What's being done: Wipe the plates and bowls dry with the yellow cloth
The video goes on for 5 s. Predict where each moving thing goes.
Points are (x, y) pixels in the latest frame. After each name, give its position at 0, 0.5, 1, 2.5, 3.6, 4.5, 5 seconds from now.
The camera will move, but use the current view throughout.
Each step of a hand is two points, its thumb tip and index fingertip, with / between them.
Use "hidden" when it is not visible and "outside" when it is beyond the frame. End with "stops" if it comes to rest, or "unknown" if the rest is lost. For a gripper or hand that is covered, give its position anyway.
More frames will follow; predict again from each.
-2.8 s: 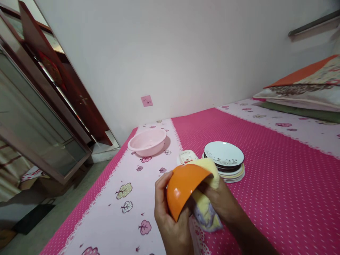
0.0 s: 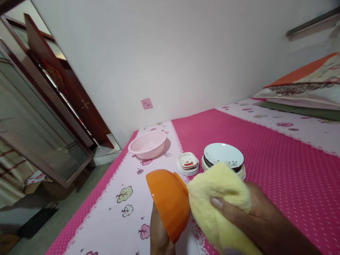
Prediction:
yellow cloth: (220, 205) (207, 221) (220, 208) (230, 178) (237, 168) (242, 167) (240, 166)
orange bowl with white inside: (169, 203) (167, 204) (165, 205) (195, 187) (212, 190) (217, 197) (217, 198)
right hand: (211, 192)/(201, 179) (203, 215)/(190, 202) (208, 211)/(202, 192) (217, 176)/(215, 159) (220, 166)/(222, 166) (227, 165)/(226, 165) (228, 166)/(226, 165)

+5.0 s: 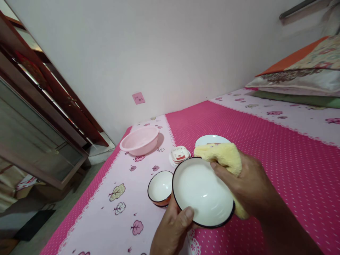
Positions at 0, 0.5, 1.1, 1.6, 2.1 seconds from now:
yellow cloth: (224, 159) (224, 158) (223, 158) (264, 155) hidden
orange bowl with white inside: (203, 192) (203, 192) (204, 191) (217, 190) (202, 182)
left hand: (190, 205)/(183, 176) (190, 204)/(184, 177) (194, 202)/(188, 176) (214, 198)/(217, 196) (205, 192)/(187, 181)
right hand: (212, 159)/(211, 158) (213, 163)/(209, 157) (214, 161)/(211, 156) (258, 139)/(265, 139) unknown

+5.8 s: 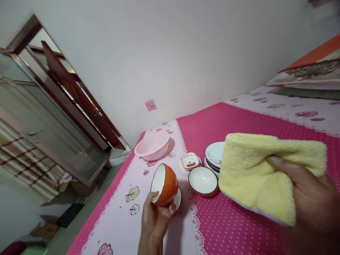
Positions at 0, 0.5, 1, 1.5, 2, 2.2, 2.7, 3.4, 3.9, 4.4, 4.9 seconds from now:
yellow cloth: hidden (247, 174) (233, 177) (227, 177) (194, 186) (187, 193) (180, 188) (176, 205) (185, 196) (174, 203) (180, 199)
orange bowl with white inside: (164, 185) (188, 175) (193, 180) (184, 180) (186, 176) (182, 177) (179, 176) (169, 183) (173, 181) (167, 181) (169, 181)
left hand: (160, 191)/(163, 186) (169, 172)/(179, 166) (168, 181)/(176, 170) (165, 185)/(169, 175) (176, 192)/(177, 170) (169, 188)/(174, 172) (165, 187)/(172, 178) (154, 193)/(161, 185) (162, 195)/(160, 173) (152, 186)/(159, 178) (157, 189)/(163, 179)

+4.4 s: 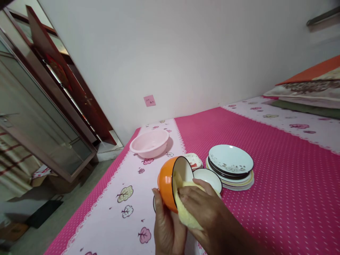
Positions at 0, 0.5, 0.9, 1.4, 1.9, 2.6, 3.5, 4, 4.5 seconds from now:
yellow cloth: (187, 209) (194, 204) (186, 202) (181, 201) (185, 206) hidden (192, 190) (210, 193) (188, 199)
left hand: (159, 187)/(167, 178) (165, 192)/(170, 180) (163, 189)/(170, 178) (157, 186)/(164, 177) (156, 186)/(162, 178) (151, 186)/(161, 175) (166, 185)/(175, 174) (171, 190)/(161, 174) unknown
right hand: (187, 209)/(176, 212) (185, 210)/(181, 204) (185, 204)/(178, 206) (183, 206)/(169, 205) (182, 211)/(172, 203) unknown

